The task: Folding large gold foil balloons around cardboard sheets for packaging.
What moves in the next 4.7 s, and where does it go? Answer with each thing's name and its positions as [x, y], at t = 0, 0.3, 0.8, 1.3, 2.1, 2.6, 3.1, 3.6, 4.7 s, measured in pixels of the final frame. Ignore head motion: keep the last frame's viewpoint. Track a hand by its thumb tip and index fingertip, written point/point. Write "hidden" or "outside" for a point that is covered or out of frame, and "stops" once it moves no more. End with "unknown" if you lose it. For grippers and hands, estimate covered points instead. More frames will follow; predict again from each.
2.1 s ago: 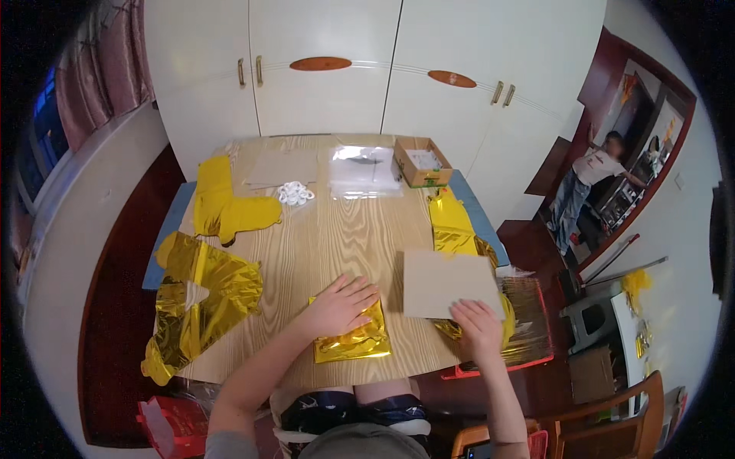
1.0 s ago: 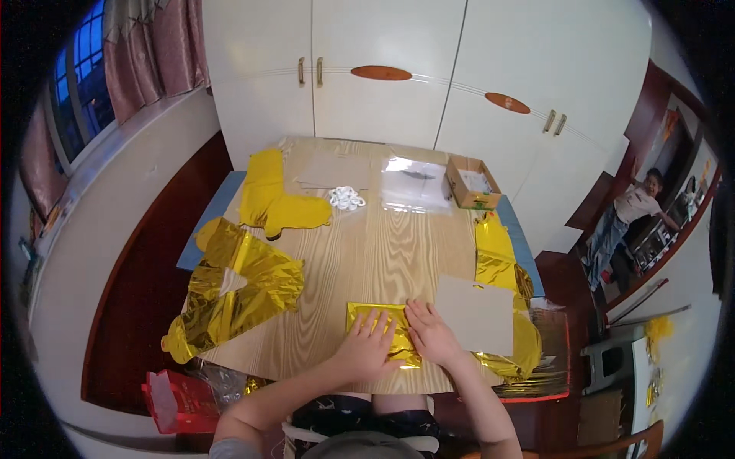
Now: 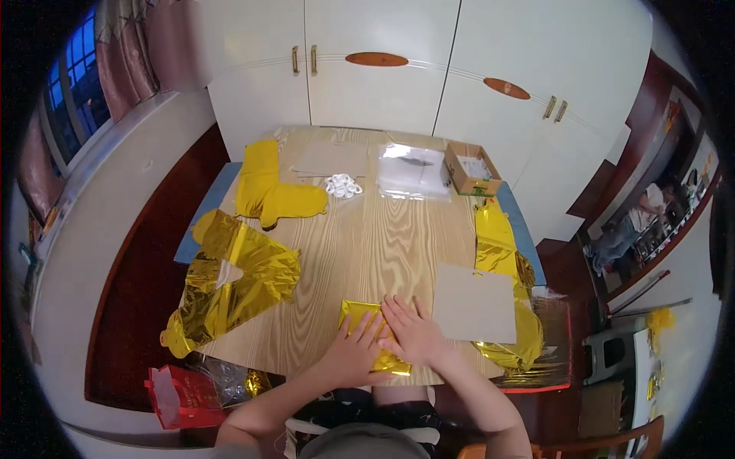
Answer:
folded gold foil balloon: [376, 336] [366, 362] [370, 371] [368, 371] [286, 332] [331, 350] [345, 362] [358, 353] [367, 361]
cardboard backing sheet: [474, 304] [474, 304] [474, 304] [474, 304] [397, 341] [385, 343] [364, 361] stops
left hand: [391, 375]/[382, 329] [369, 387]/[374, 362] [344, 370]/[354, 363] [346, 373]/[356, 367] [258, 341]/[275, 325] [310, 355]/[325, 345] [328, 368]/[338, 358] [341, 359]/[351, 349] [338, 383]/[332, 352]
right hand: [381, 340]/[387, 303] [375, 374]/[383, 332] [412, 374]/[404, 361] [410, 350]/[418, 326] [369, 383]/[366, 361] [404, 362]/[410, 340] [402, 385]/[404, 368] [393, 346]/[390, 320] unknown

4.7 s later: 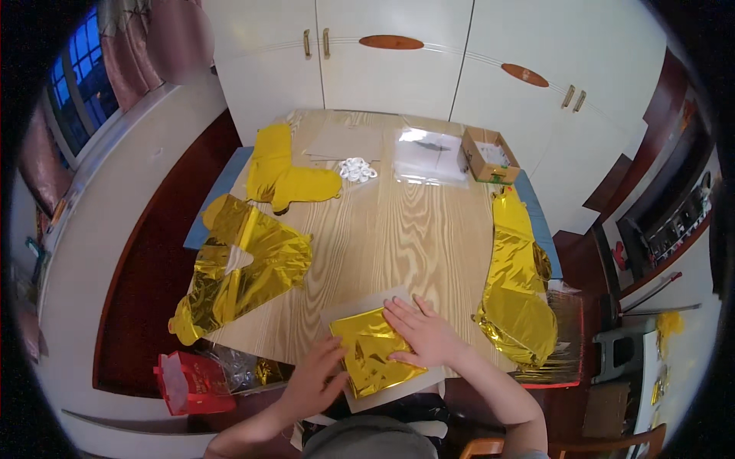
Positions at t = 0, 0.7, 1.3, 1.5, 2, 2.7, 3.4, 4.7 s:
folded gold foil balloon: [378, 351] [378, 350] [355, 359] [345, 359] [309, 329] [290, 320] [336, 359] [347, 366]
cardboard backing sheet: [380, 350] [379, 349] [360, 358] [351, 357] [315, 310] [302, 299] [337, 356] [348, 366]
clear plastic bag with printed warning: hidden hidden hidden hidden [425, 153] [424, 158] [417, 227] [416, 284]
left hand: [347, 373]/[342, 342] [374, 386]/[361, 331] [328, 388]/[336, 387] [335, 384]/[349, 380] [317, 392]/[322, 389] [313, 380]/[317, 381] [318, 392]/[322, 382] [336, 396]/[343, 388]

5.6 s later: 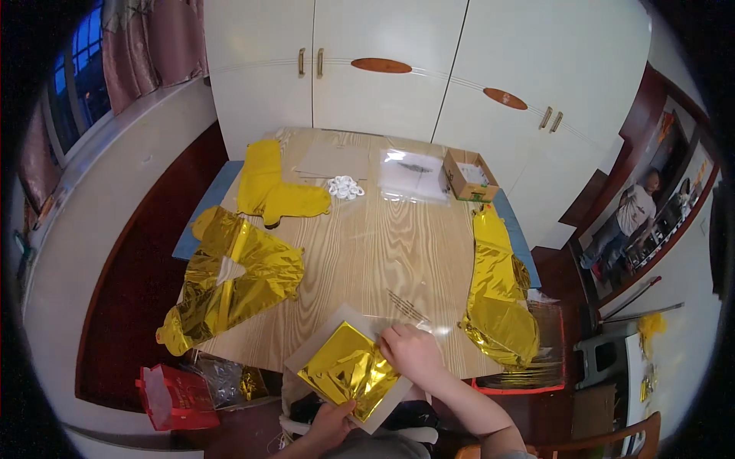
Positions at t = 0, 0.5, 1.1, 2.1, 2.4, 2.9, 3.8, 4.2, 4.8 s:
folded gold foil balloon: [350, 371] [347, 368] [342, 374] [357, 368] [357, 365] [363, 358] [367, 350] stops
cardboard backing sheet: [350, 368] [347, 366] [347, 371] [357, 366] [357, 363] [362, 355] [365, 348] stops
clear plastic bag with printed warning: [411, 298] [406, 306] [384, 327] [364, 351] [358, 354] [363, 353] [364, 348] stops
left hand: [352, 401]/[355, 389] [352, 398]/[356, 387] [350, 406]/[353, 397] [343, 404]/[347, 404] [349, 398]/[350, 399] [348, 394]/[354, 404] [358, 412]/[368, 408] [332, 400]/[339, 384] [330, 371]/[335, 352]
right hand: [384, 344]/[390, 340] [384, 354]/[385, 350] [368, 379]/[363, 369] [364, 395]/[360, 385] [362, 400]/[357, 386] [358, 409]/[351, 393] [368, 390]/[366, 370] [369, 391]/[365, 372] [370, 379]/[370, 357]

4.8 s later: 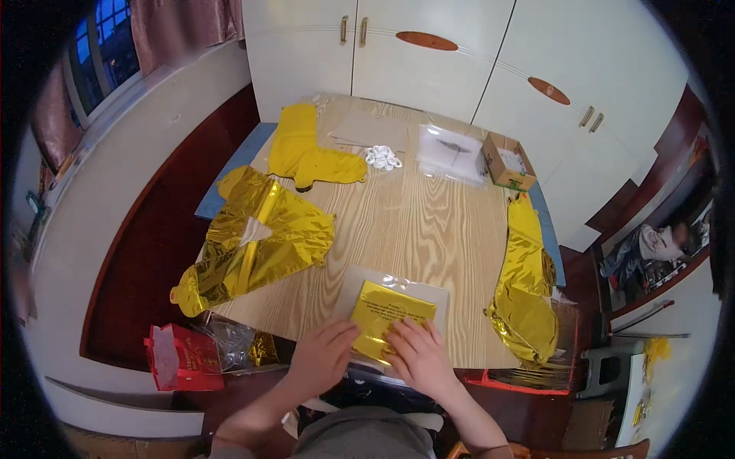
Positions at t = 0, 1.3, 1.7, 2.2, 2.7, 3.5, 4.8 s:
folded gold foil balloon: [390, 325] [399, 310] [397, 308] [396, 309] [395, 306] [397, 294] [393, 292]
cardboard backing sheet: [389, 321] [397, 305] [396, 306] [395, 306] [394, 303] [396, 292] [390, 288]
clear plastic bag with printed warning: [389, 324] [397, 306] [396, 307] [395, 307] [394, 304] [396, 293] [392, 290]
left hand: [349, 346]/[358, 326] [387, 318]/[381, 278] [372, 345]/[382, 314] [364, 344]/[375, 325] [364, 342]/[376, 327] [364, 316]/[373, 301] [352, 310]/[358, 298]
right hand: [389, 358]/[392, 335] [398, 355]/[406, 314] [410, 348]/[411, 331] [412, 351]/[410, 335] [410, 347]/[407, 330] [418, 329]/[414, 314] [438, 246]/[442, 238]

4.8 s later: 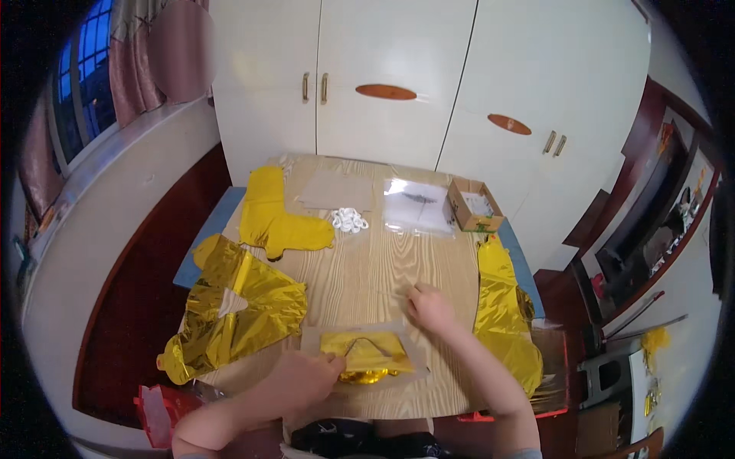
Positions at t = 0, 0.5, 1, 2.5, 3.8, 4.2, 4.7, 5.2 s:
folded gold foil balloon: [366, 357] [353, 367] [351, 356] [368, 370] [368, 374] [369, 375] [369, 375] hidden
cardboard backing sheet: [363, 353] [351, 362] [348, 349] [365, 368] [363, 371] [366, 371] [367, 372] hidden
clear plastic bag with printed warning: [365, 355] [352, 363] [349, 350] [366, 370] stops
left hand: [329, 377]/[333, 366] [320, 393]/[326, 379] [323, 385]/[327, 370] [345, 405]/[345, 384] [370, 375]/[370, 346] [373, 401]/[378, 355] [373, 402]/[378, 356] unknown
right hand: [408, 303]/[411, 294] [371, 232]/[374, 229] [360, 230]/[361, 228] [384, 436]/[386, 423] [368, 429]/[359, 409] [405, 436]/[403, 416] [422, 425]/[426, 415] [409, 411]/[422, 394]

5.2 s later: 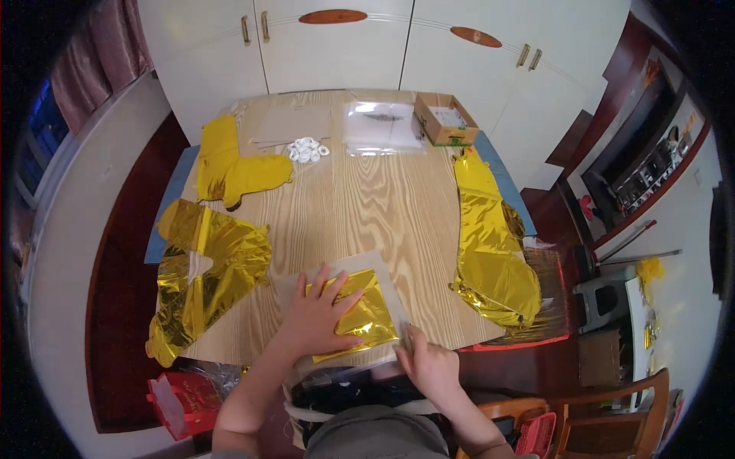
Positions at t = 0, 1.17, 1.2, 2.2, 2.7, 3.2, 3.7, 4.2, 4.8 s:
folded gold foil balloon: hidden hidden hidden [353, 296] [354, 299] [362, 298] [360, 306] stops
cardboard backing sheet: hidden hidden hidden [349, 293] [351, 295] [359, 294] [357, 301] stops
clear plastic bag with printed warning: [350, 313] [353, 294] [353, 294] [349, 296] [352, 297] [360, 297] [359, 303] [360, 304] [359, 311]
right hand: [400, 350]/[412, 330] [403, 309]/[398, 298] [402, 308]/[397, 297] [314, 364]/[311, 357] [427, 357]/[427, 355] [507, 305]/[509, 308] [461, 274]/[467, 273] [395, 334]/[393, 285] [429, 367]/[432, 339]

